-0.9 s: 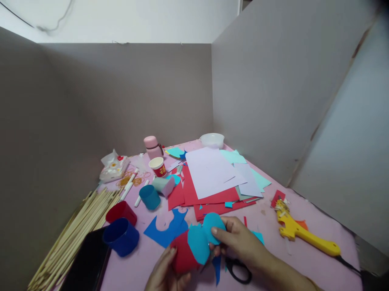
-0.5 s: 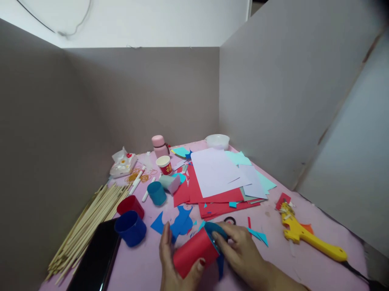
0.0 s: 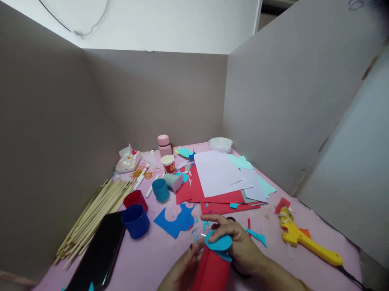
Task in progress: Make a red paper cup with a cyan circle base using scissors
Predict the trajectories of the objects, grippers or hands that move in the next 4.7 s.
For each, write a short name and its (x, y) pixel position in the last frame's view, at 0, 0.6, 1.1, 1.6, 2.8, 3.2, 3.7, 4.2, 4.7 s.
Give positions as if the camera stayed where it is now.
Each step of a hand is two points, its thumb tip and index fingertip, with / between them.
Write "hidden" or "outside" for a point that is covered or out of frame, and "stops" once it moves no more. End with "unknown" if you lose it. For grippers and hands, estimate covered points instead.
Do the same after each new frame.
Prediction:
red paper cylinder: (212, 270) (197, 266) (192, 256) (189, 254) (204, 275) (203, 275) (205, 280) (203, 266) (201, 258)
cyan paper circle: (219, 242) (196, 225) (189, 220) (185, 219) (205, 232) (204, 231) (207, 232) (207, 228) (210, 226)
black-handled scissors: (231, 221) (231, 221) (221, 250) (222, 256) (220, 265) (218, 264) (221, 267) (235, 258) (234, 256)
left hand: (194, 244)/(211, 236) (195, 243)/(196, 231) (188, 237)/(188, 225) (186, 233)/(184, 220) (202, 255)/(202, 229) (202, 252)/(202, 230) (203, 255)/(202, 227) outside/(191, 220) (202, 263)/(197, 226)
right hand: (209, 246)/(211, 243) (242, 262)/(234, 254) (242, 262)/(228, 256) (243, 266)/(221, 244) (239, 278)/(215, 252) (236, 269)/(214, 249) (240, 276)/(217, 250) (236, 267)/(222, 250) (235, 270)/(218, 246)

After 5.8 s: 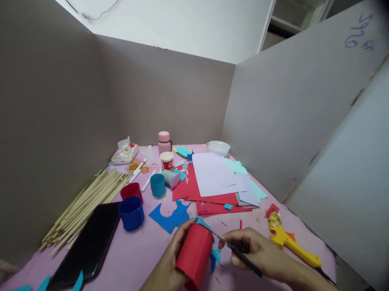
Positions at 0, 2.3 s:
red paper cylinder: (195, 255) (201, 208)
cyan paper circle: (204, 224) (198, 191)
left hand: (200, 258)/(194, 221) (172, 222)/(173, 206)
right hand: (229, 270)/(219, 258) (214, 217)/(205, 199)

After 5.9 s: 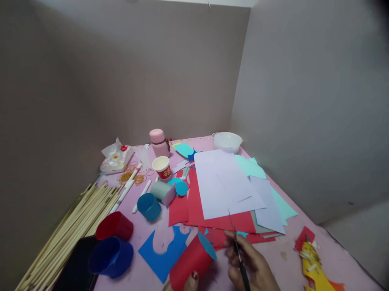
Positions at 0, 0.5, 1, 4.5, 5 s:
red paper cylinder: hidden (211, 274) outside hidden hidden
black-handled scissors: (238, 251) (239, 248) (259, 284) (214, 242) (212, 237)
right hand: (229, 266)/(226, 234) (235, 279)/(220, 236) outside/(233, 258) (231, 246)/(209, 240) (243, 252)/(202, 223)

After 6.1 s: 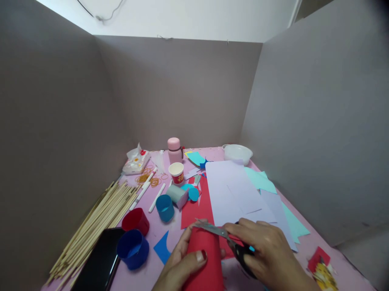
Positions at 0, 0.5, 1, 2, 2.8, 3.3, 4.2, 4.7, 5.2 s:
cyan paper circle: hidden (201, 229) (199, 228) hidden (204, 237) (204, 234) hidden hidden hidden
black-handled scissors: (229, 238) (224, 236) (223, 237) (226, 240) (227, 240) (230, 235) (225, 233) (240, 221) (223, 242)
left hand: (205, 245)/(200, 222) (208, 247)/(195, 217) (207, 247)/(194, 219) (205, 249)/(196, 218) (206, 250)/(205, 219) (204, 253)/(206, 231) unknown
right hand: (247, 250)/(220, 238) (249, 250)/(217, 221) (244, 244)/(219, 228) (248, 246)/(223, 237) (253, 261)/(215, 228) (258, 257)/(219, 219) (244, 251)/(213, 221) (239, 234)/(224, 210) (222, 285)/(207, 238)

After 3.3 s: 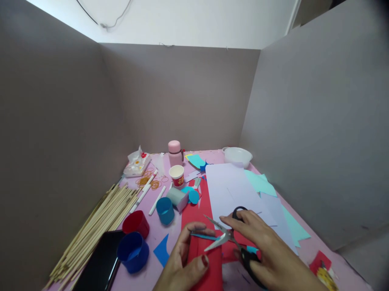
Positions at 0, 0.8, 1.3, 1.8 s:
black-handled scissors: (230, 238) (225, 236) (239, 224) (223, 244)
right hand: (258, 261)/(219, 222) (243, 254)/(213, 223) (239, 237)/(224, 212) (222, 287)/(207, 240)

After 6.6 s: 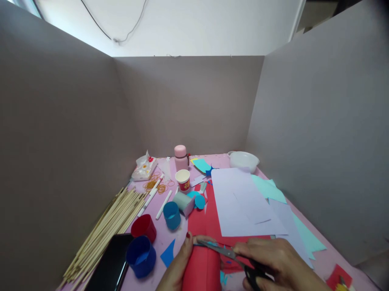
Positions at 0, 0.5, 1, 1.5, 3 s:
red paper cylinder: (202, 269) (199, 262) outside outside outside
black-handled scissors: (236, 258) (242, 235) (251, 277) (241, 273) outside
left hand: (201, 222)/(208, 214) (196, 228)/(205, 236) (208, 263)/(216, 266) (209, 268)/(227, 281) (203, 272)/(217, 269)
right hand: (256, 273)/(231, 260) (250, 244)/(227, 238) outside/(237, 267) (230, 285)/(227, 259) outside

